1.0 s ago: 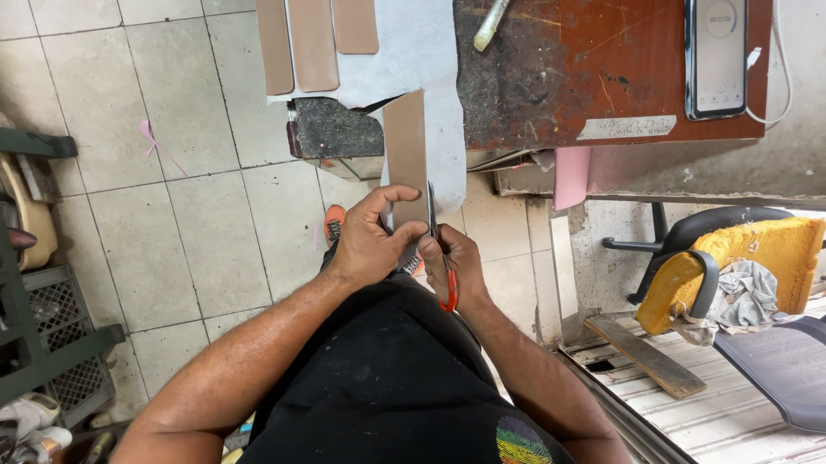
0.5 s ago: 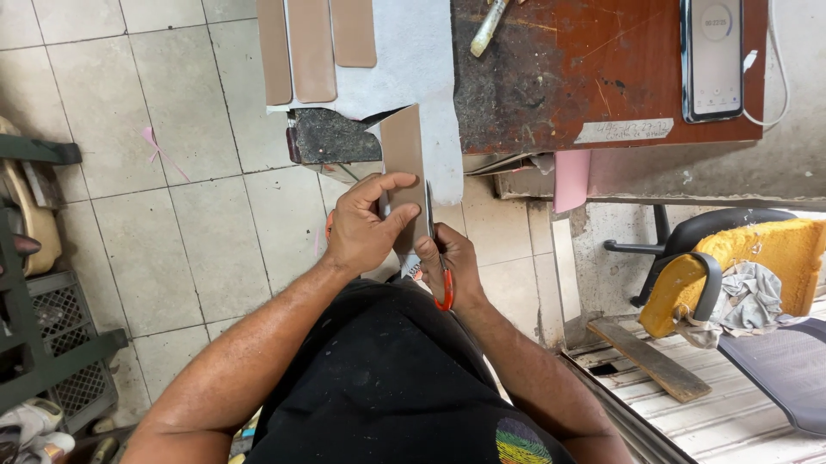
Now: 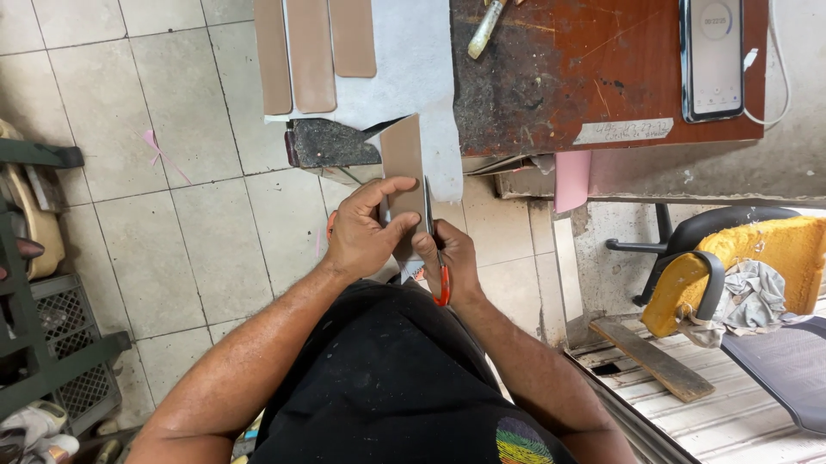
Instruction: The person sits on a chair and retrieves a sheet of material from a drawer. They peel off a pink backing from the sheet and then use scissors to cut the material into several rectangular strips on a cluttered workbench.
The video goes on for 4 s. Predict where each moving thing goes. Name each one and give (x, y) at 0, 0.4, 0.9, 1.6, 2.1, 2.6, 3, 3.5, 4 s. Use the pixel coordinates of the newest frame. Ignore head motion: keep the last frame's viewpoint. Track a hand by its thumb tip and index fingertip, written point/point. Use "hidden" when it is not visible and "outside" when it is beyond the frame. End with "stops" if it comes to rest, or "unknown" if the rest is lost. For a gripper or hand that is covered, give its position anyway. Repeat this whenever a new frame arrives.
orange-handled scissors: (435, 244) (435, 236) (434, 237) (434, 240) (435, 239) (436, 235) (443, 228) (463, 214) (467, 194)
tan strip with white backing: (405, 188) (405, 195) (406, 204) (405, 226) (405, 233) (402, 235) (388, 229) (376, 238) (366, 235)
left hand: (417, 216)/(411, 181) (414, 209)/(411, 173) (414, 216)/(409, 173) (413, 239)/(410, 188) (413, 252)/(406, 187) (410, 253)/(407, 191) (404, 211)/(405, 177) (392, 222)/(397, 173) (383, 227)/(393, 168)
right hand: (421, 232)/(416, 242) (418, 224)/(415, 236) (415, 224)/(416, 237) (419, 229)/(415, 241) (422, 226)/(419, 240) (415, 225)/(420, 238) (419, 224)/(423, 235) (438, 222)/(441, 224) (444, 221)/(449, 213)

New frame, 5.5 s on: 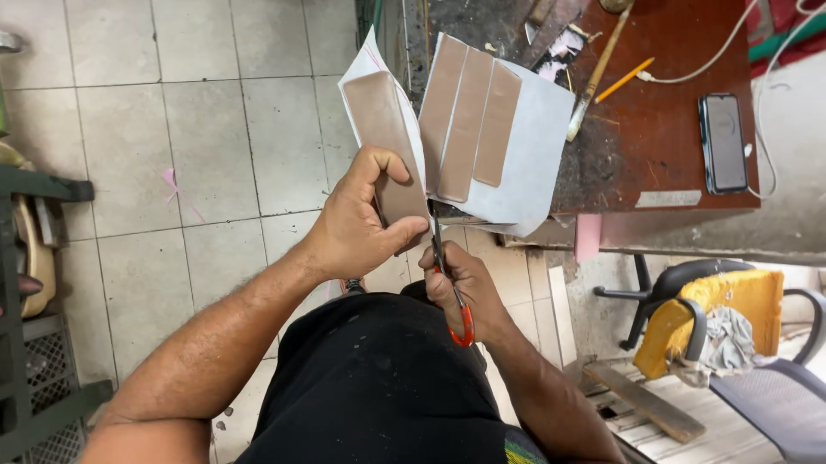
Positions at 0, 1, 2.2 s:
orange-handled scissors: (444, 271) (447, 367) (314, 249)
tan strip with white backing: (387, 148) (415, 293) (290, 168)
left hand: (426, 224)/(402, 184) (425, 338)/(423, 305) (291, 224)/(294, 184)
right hand: (434, 277)/(421, 267) (433, 383)/(420, 352) (288, 233)/(299, 248)

